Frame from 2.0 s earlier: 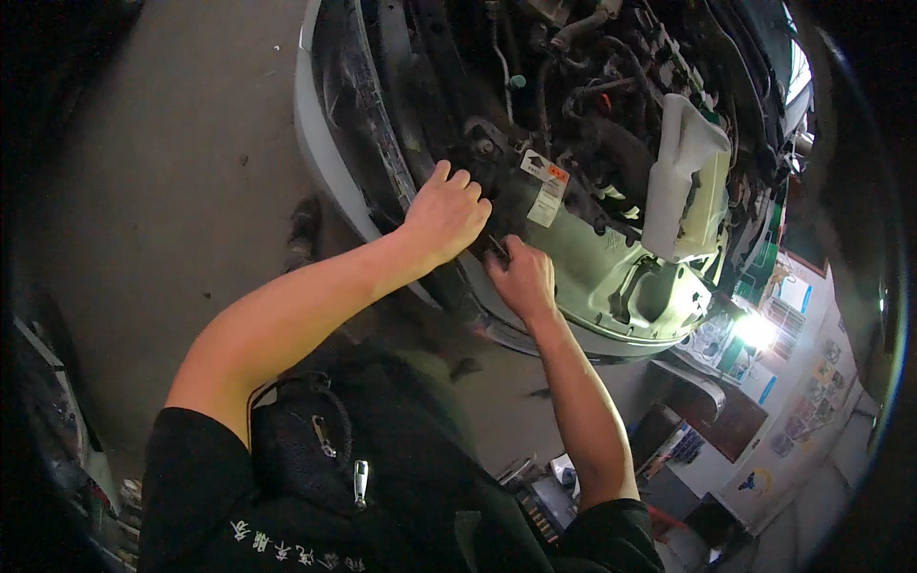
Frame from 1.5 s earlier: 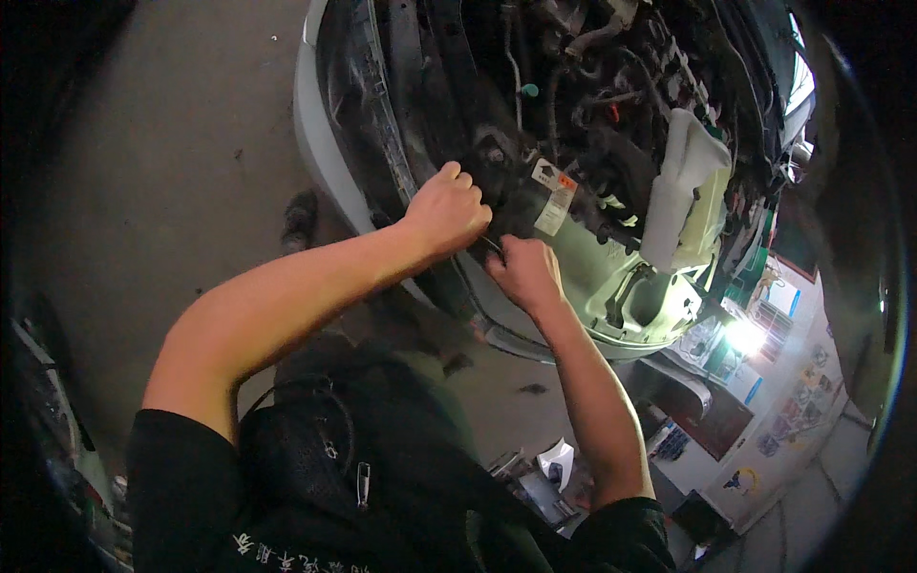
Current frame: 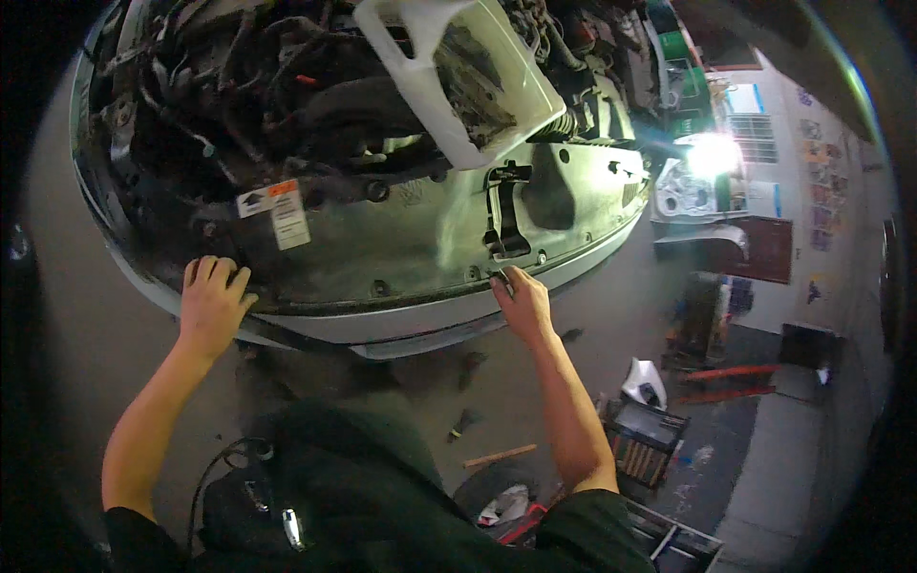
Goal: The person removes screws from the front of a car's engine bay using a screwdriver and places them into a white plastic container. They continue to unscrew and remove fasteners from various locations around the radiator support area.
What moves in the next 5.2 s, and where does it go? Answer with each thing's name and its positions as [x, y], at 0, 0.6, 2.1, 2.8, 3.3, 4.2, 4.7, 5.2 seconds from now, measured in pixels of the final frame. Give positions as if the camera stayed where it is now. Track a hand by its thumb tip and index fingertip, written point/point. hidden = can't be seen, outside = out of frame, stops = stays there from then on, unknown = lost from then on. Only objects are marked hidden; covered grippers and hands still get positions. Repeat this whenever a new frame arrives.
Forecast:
small metal screwdriver: [506, 282] [480, 279] [446, 188] [434, 174] [441, 163] [455, 178] [464, 190] [461, 207]
left hand: [254, 293]/[249, 275] [439, 302]/[442, 289] [280, 213]/[270, 182] [295, 196]/[282, 179] [290, 195]/[278, 178] [289, 203]/[278, 176] [436, 187]/[418, 180] [429, 185]/[416, 187]
right hand: [494, 280]/[503, 275] [473, 280]/[483, 276] [443, 198]/[452, 194] [449, 184]/[452, 183] [448, 183]/[454, 184] [446, 182]/[452, 173] [462, 195]/[470, 201] [464, 205]/[476, 223]

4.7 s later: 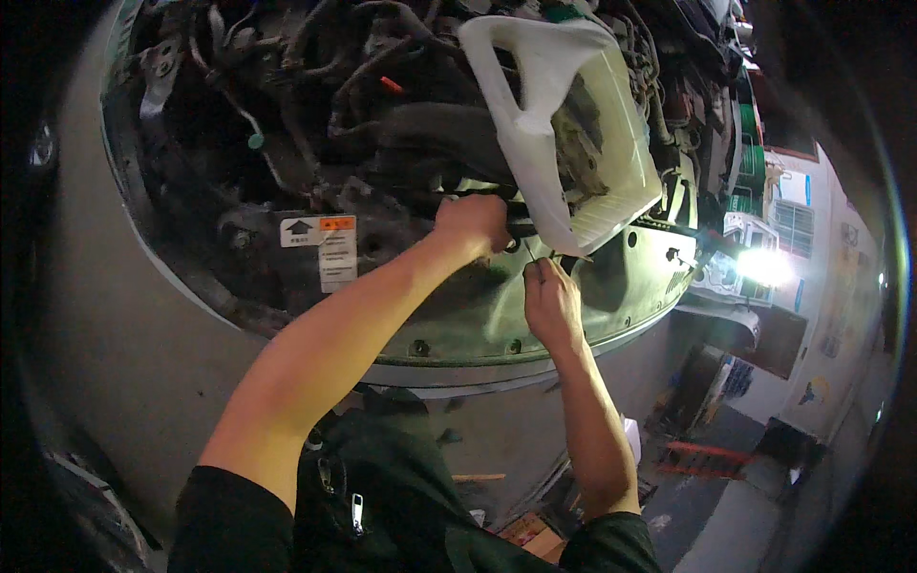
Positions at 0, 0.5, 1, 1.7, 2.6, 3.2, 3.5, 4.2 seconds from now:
small metal screwdriver: [533, 258] [525, 274] [577, 323] [571, 343] [554, 374] [436, 389] [360, 366] [325, 330]
black plastic clip: hidden hidden hidden hidden [544, 358] [403, 390] [329, 374] hidden
left hand: [503, 244]/[485, 227] [496, 238]/[481, 233] [585, 181]/[585, 166] [594, 195]/[589, 183] [526, 371]/[533, 347] [400, 395]/[395, 381] [316, 376]/[323, 362] [138, 106]/[124, 106]
right hand: [530, 264]/[534, 270] [529, 275]/[533, 293] [572, 324]/[570, 333] [566, 346]/[565, 353] [559, 394]/[540, 400] [426, 401]/[426, 381] [342, 381]/[350, 367] [300, 339]/[317, 328]

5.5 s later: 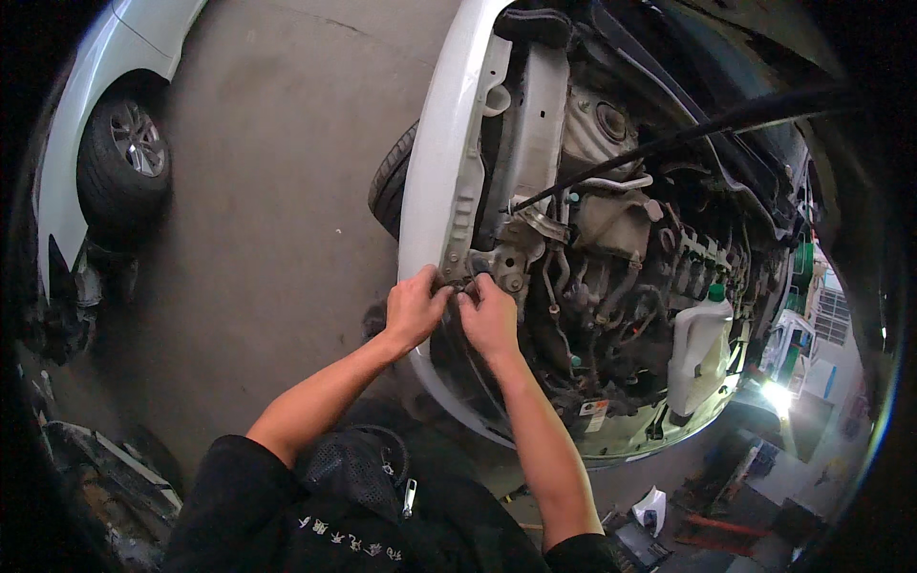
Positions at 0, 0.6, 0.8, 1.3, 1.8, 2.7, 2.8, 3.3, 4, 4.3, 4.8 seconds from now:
small metal screwdriver: [467, 291] [465, 288] [464, 288] [460, 285] [462, 282] [468, 295] [467, 296] [464, 306] [455, 306] [461, 302] [462, 292]
left hand: [448, 289]/[436, 284] [449, 292]/[442, 283] [451, 289]/[449, 277] [449, 288]/[448, 282] [456, 289]/[454, 289] [448, 298]/[448, 281] [449, 297]/[448, 281] [450, 308]/[447, 291] [444, 302]/[449, 281] [445, 298]/[448, 282] [447, 291]/[450, 281]
right hand: [463, 294]/[473, 293] [460, 291]/[469, 284] [462, 291]/[474, 284] [465, 298]/[473, 303] [470, 296]/[475, 301] [464, 300]/[476, 308] [465, 302]/[478, 308] [460, 313]/[474, 318] [462, 312]/[473, 312] [458, 305]/[470, 315] [458, 295]/[472, 306]

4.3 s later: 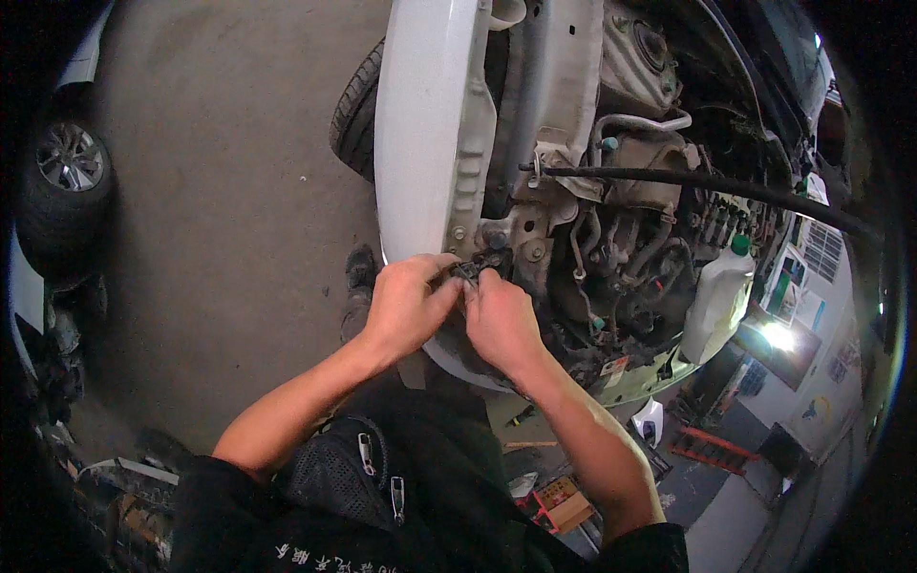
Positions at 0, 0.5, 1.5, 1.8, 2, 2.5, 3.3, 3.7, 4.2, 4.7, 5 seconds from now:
small metal screwdriver: [470, 279] [471, 267] [578, 409] [575, 406] [594, 401] [611, 388] [615, 352] [616, 350] [621, 351] [651, 401] [646, 411]
left hand: [452, 283]/[453, 259] [454, 275]/[456, 261] [554, 405]/[565, 396] [554, 401]/[567, 389] [552, 401]/[564, 389] [549, 401]/[565, 389] [596, 357]/[603, 342] [602, 361]/[605, 348] [597, 360]/[603, 342] [703, 345]/[710, 337] [699, 304]/[697, 300]
right hand: [468, 286]/[482, 293] [467, 274]/[483, 281] [580, 412]/[585, 413] [575, 411]/[580, 409] [595, 406]/[597, 407] [615, 397]/[615, 393] [622, 362]/[622, 358] [621, 360]/[623, 357] [618, 354]/[624, 359] [648, 401]/[651, 401] [645, 414]/[647, 411]

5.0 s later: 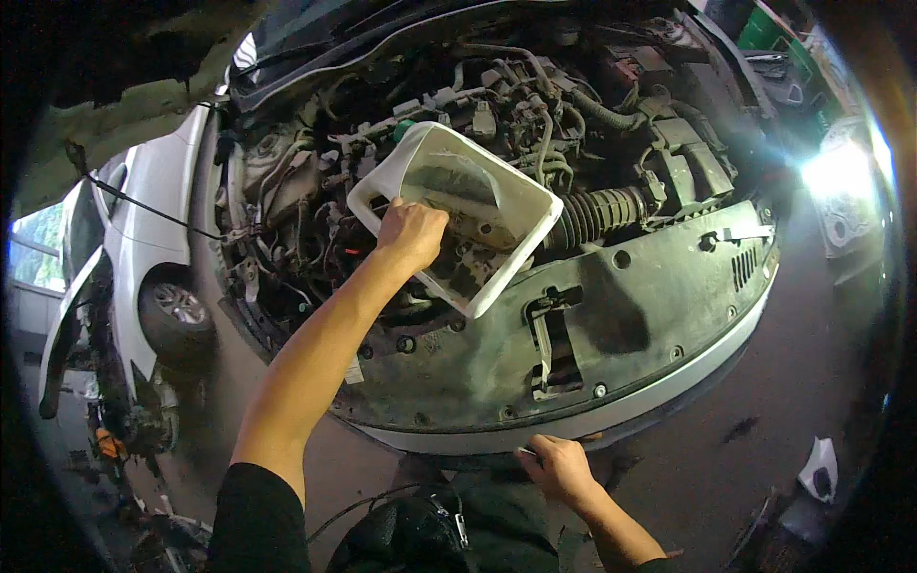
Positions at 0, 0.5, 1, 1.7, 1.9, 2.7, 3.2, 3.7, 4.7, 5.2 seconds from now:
small metal screwdriver: [527, 453] [559, 447] [562, 434] [546, 440] [538, 438] [595, 452] [667, 345] [628, 246] [622, 259] [624, 256]
black plastic clip: hidden hidden hidden hidden hidden [591, 426] [624, 311] hidden hidden hidden
left hand: [430, 233]/[433, 232] [439, 229]/[443, 216] [427, 196]/[425, 186] [431, 260]/[430, 256] [445, 251]/[439, 240] [580, 424]/[585, 421] [623, 317]/[614, 307] [599, 269]/[592, 254] [620, 288]/[607, 248] [620, 286]/[599, 245]
right hand: [518, 456]/[537, 454] [550, 449]/[564, 449] [553, 440]/[568, 438] [537, 444]/[550, 441] [533, 442]/[543, 430] [592, 446]/[600, 423] [659, 355]/[672, 338] [634, 256]/[640, 245] stops

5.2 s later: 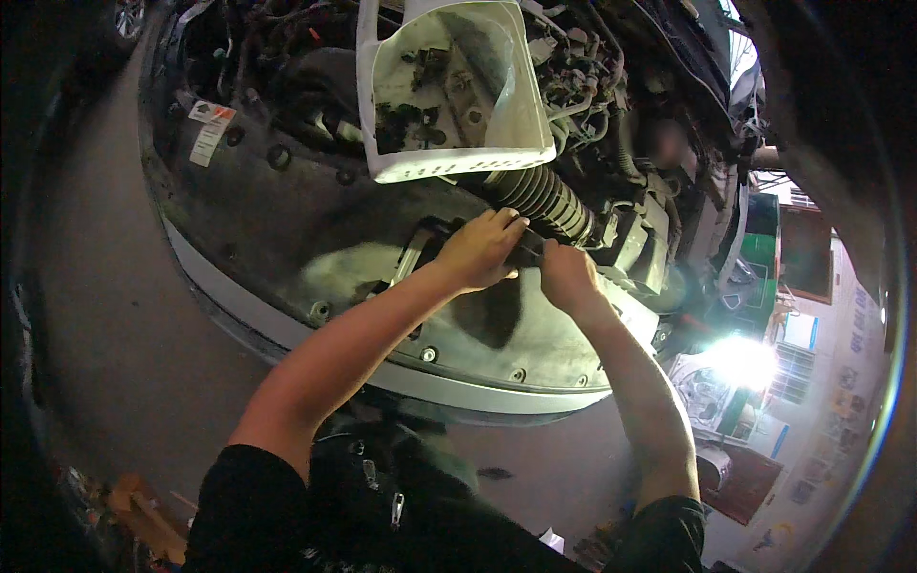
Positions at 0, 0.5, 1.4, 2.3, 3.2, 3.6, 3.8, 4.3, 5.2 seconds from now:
small metal screwdriver: [534, 252] [541, 250] [553, 247] hidden [553, 271] [528, 364] [504, 383] [469, 400] [518, 338]
black plastic clip: hidden hidden [536, 253] hidden [522, 246] [516, 243] [543, 259] stops
left hand: [513, 272]/[528, 223] [496, 271]/[502, 232] [523, 250]/[527, 242] [529, 247]/[528, 246] [520, 241]/[513, 220] [516, 251]/[510, 221] [541, 204]/[535, 178] [406, 84]/[413, 83] [478, 146]/[498, 134]
right hand: [548, 266]/[552, 261] [534, 257]/[542, 258] [555, 253]/[560, 255] [553, 278]/[553, 280] [561, 286]/[560, 297] [529, 368]/[525, 383] [502, 386]/[503, 397] [465, 405]/[472, 418] [496, 337]/[513, 318]

